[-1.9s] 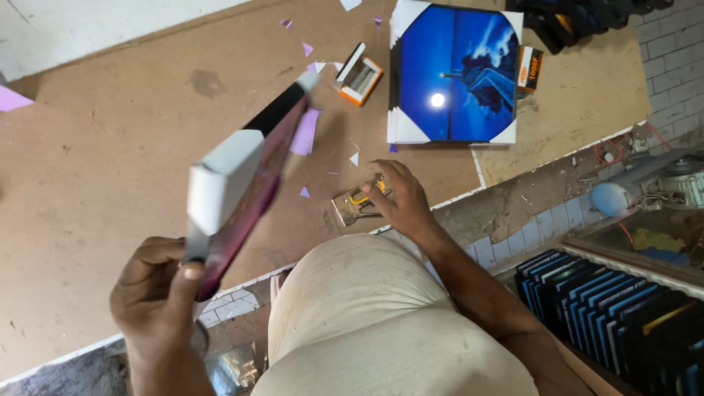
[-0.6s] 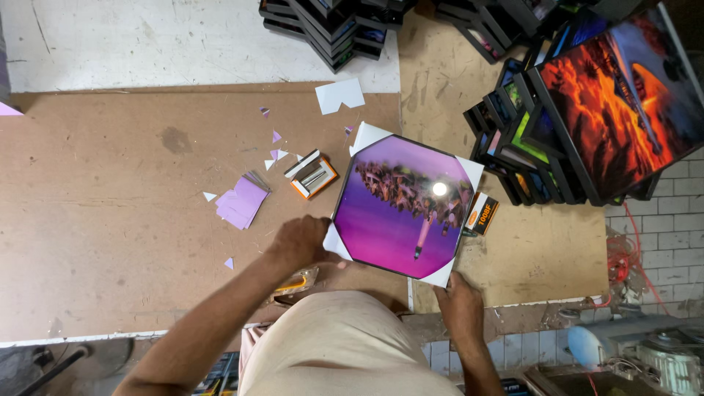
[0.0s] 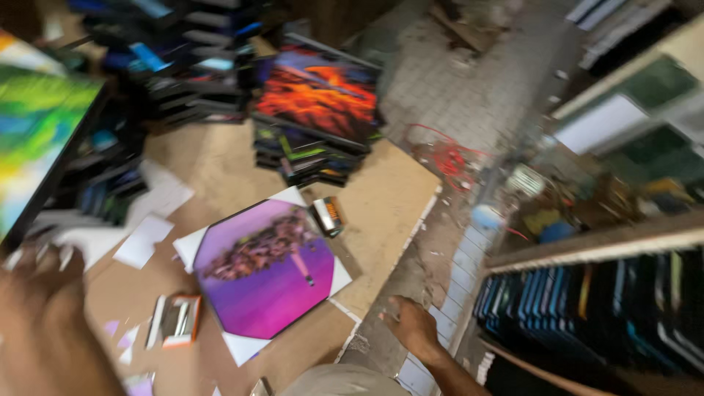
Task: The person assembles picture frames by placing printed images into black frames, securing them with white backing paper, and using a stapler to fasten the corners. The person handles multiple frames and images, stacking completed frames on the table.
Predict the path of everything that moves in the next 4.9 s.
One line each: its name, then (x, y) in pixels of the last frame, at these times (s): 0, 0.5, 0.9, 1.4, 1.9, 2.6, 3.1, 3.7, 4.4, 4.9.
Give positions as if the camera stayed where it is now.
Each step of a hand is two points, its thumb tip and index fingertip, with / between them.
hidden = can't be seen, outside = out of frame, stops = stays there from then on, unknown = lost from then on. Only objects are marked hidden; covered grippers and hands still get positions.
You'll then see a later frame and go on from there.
green forest framed picture: (28, 148) outside outside outside outside outside outside outside outside outside
metal and yellow staple gun: (262, 388) (262, 388) (262, 388) (262, 388) (262, 388) (262, 388) (248, 386) (235, 384) outside outside
right hand: (381, 314)/(392, 296) (270, 338)/(280, 321) outside/(105, 382) (108, 390)/(106, 384) outside outside outside outside/(240, 375) outside outside

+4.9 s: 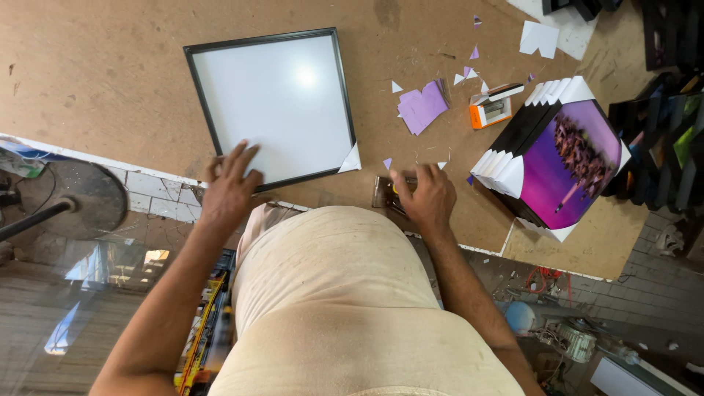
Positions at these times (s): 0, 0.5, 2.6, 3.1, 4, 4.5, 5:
green forest framed picture: (273, 110) (264, 139) hidden (252, 104) (245, 110) (252, 110) (211, 194)
metal and yellow staple gun: (394, 192) (401, 188) (379, 189) (381, 197) (337, 181) (372, 198) (372, 198)
white paper corner protector: (351, 161) (387, 152) hidden (310, 40) (304, 38) stops
white paper corner protector: hidden (415, 104) hidden (334, 160) (329, 161) (331, 162) (350, 169)
left hand: (275, 201)/(261, 183) (240, 220)/(239, 204) unknown
right hand: (393, 172)/(415, 168) (417, 110)/(420, 109) (365, 207)/(376, 187) (378, 221)/(379, 192) (334, 184)/(352, 189) (383, 150)/(406, 139) (407, 109)/(411, 103)

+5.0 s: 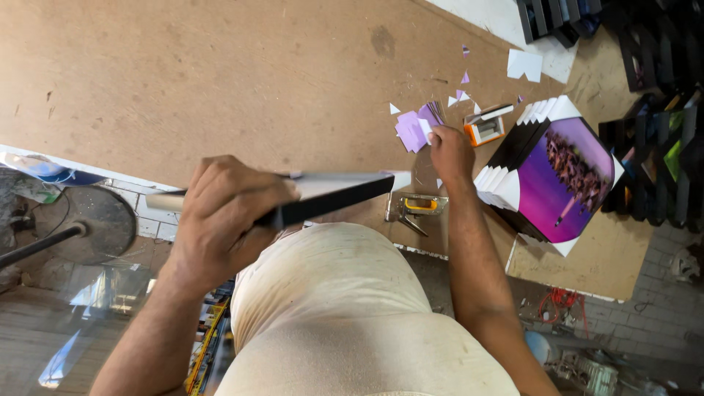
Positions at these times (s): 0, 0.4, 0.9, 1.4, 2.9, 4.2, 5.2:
green forest framed picture: (286, 198) (285, 183) (287, 181) (299, 191) (292, 128) (293, 148) (291, 179)
metal and yellow staple gun: (416, 209) (416, 209) (416, 209) hidden (377, 193) (404, 212) (404, 212)
white paper corner protector: (341, 69) (341, 69) (341, 69) (341, 69) (341, 69) (193, 89) (183, 165)
white paper corner protector: (400, 179) hidden hidden hidden (343, 66) (329, 86) hidden
white paper corner protector: (426, 129) (410, 162) (361, 169) (362, 202) (361, 177) (392, 169) hidden
white paper corner protector: hidden hidden hidden hidden hidden (418, 126) (376, 165)
left hand: (285, 216)/(288, 196) (354, 193)/(343, 135) (344, 180)/(328, 142) (348, 216)/(346, 188) (361, 195)/(353, 183) (244, 224)/(250, 211) (349, 171)/(336, 160)
right hand: (432, 131)/(435, 125) (424, 181)/(435, 165) (384, 183)/(395, 168) (374, 194)/(372, 185) (370, 204)/(389, 205) (419, 132)/(424, 131) (390, 177)/(404, 165)

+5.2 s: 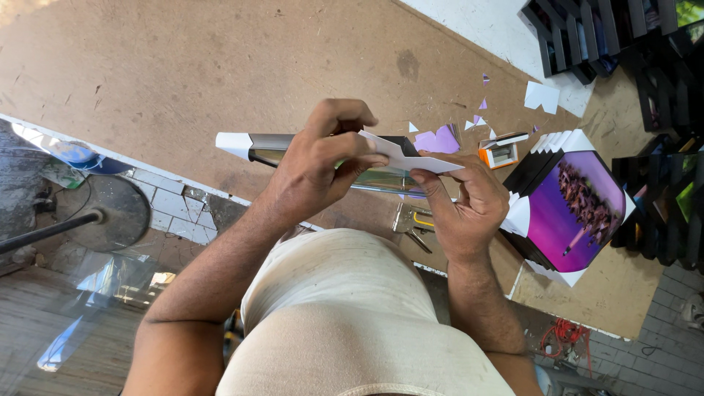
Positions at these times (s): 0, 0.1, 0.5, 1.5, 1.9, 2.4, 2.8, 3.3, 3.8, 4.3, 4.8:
green forest framed picture: (330, 163) (335, 164) (346, 169) (307, 131) (307, 130) (305, 128) (348, 123) (554, 174) (626, 226) (598, 224) (601, 219)
metal and yellow staple gun: (418, 222) (418, 222) (418, 222) (407, 221) (383, 203) (377, 199) (441, 227) (454, 236) stops
white paper corner protector: (233, 144) (236, 140) (249, 134) (263, 193) (263, 193) (263, 193) (285, 177) (434, 203) (571, 228) (549, 235) (547, 224)
white paper corner protector: hidden hidden hidden (246, 81) (246, 81) (246, 81) (286, 72) (476, 82) (625, 166) (597, 164) (600, 156)
white paper corner protector: hidden hidden hidden (359, 75) (359, 75) (359, 75) (404, 75) (637, 172) (679, 234) (660, 224) (650, 219)
white paper corner protector: (407, 157) (397, 147) (410, 187) (371, 177) (371, 180) (370, 176) (398, 179) (517, 234) (626, 286) (610, 284) (598, 283)
left hand: (383, 161)/(373, 148) (381, 165)/(375, 154) (394, 204)/(405, 170) (366, 199)/(361, 189) (369, 200)/(362, 188) (365, 196)/(358, 185) (341, 193)/(334, 177) (498, 191)/(488, 166) (563, 201)/(557, 173) (509, 224)/(547, 193) (652, 29)/(628, 37)
right hand: (418, 172)/(432, 161) (417, 175)/(433, 163) (410, 164)/(396, 180) (405, 230)/(416, 225) (376, 208)/(392, 213) (368, 201)/(384, 210) (427, 227)/(447, 224) (561, 253)/(569, 232) (599, 274)/(604, 271) (556, 290)/(559, 294) (532, 326)/(538, 329)

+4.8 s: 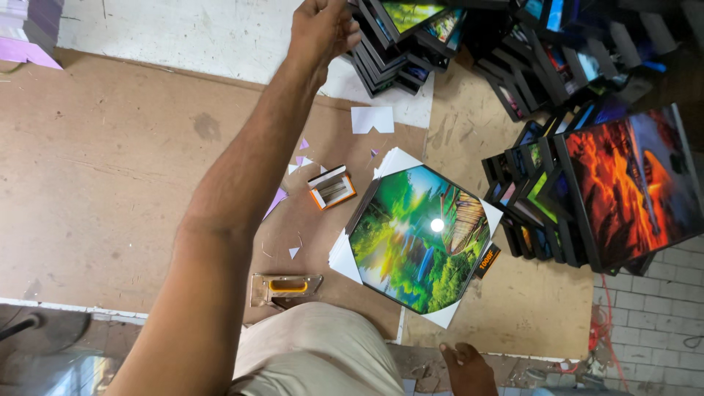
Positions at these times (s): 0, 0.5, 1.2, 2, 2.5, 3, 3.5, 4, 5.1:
blue sky autumn landscape framed picture: hidden (245, 58) outside outside outside outside (24, 317) (86, 246) (143, 224)
metal and yellow staple gun: (285, 288) (285, 288) (285, 288) (285, 288) (285, 288) (274, 286) (262, 283) (247, 279) (133, 292)
white paper corner protector: hidden hidden hidden (232, 186) (38, 288) (29, 285) (49, 325) (152, 270) (213, 251)
left hand: outside/(343, 11) (164, 82)/(167, 72) outside (9, 312)/outside (38, 303)/outside (33, 307)/(5, 292) (61, 337)/(55, 298) (165, 289)/(158, 273) (217, 270)/(215, 252)
right hand: (441, 346)/(457, 345) (442, 349)/(462, 350) (246, 202)/(257, 190) (249, 193)/(256, 190) (112, 286)/(119, 269) (109, 294)/(112, 276) (77, 285)/(90, 303) (272, 294)/(282, 266) (227, 272)/(252, 271)

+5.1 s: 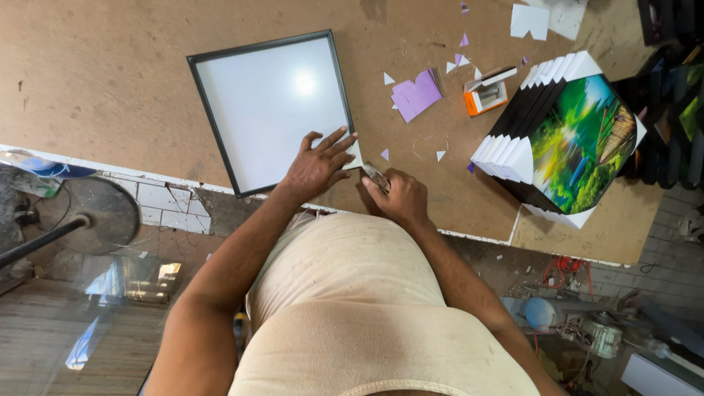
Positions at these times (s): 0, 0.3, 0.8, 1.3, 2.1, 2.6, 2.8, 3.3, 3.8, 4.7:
blue sky autumn landscape framed picture: (275, 112) (274, 104) (270, 171) (275, 161) (273, 161) (297, 151) (277, 123) (269, 109) (268, 104) (265, 124)
metal and yellow staple gun: (376, 178) (407, 191) (407, 191) (407, 191) (407, 191) (407, 191) (417, 192) (399, 185) (371, 164) (402, 177)
white paper corner protector: (353, 156) (354, 150) (393, 154) hidden hidden hidden (358, 65) (320, 32) (320, 32) (298, 48)
white paper corner protector: hidden hidden (413, 101) (385, 119) (344, 157) (335, 139) (355, 157) (353, 151) (354, 146) (384, 137)
left hand: (347, 176)/(344, 157) (254, 197)/(243, 181) (255, 211)/(253, 198) (349, 170)/(329, 104) (324, 171)/(305, 156) (332, 166)/(328, 131) (345, 181)/(342, 157) (354, 168)/(349, 156) (355, 168)/(348, 157) (245, 215)/(240, 201)
right hand: (367, 180)/(387, 183) (406, 139)/(426, 132) (419, 102)/(425, 102) (410, 155)/(426, 137) (354, 183)/(372, 144) (396, 138)/(398, 147) (397, 201)/(414, 179) (390, 192)/(408, 194) (359, 174)/(380, 176) (414, 98)/(419, 93)

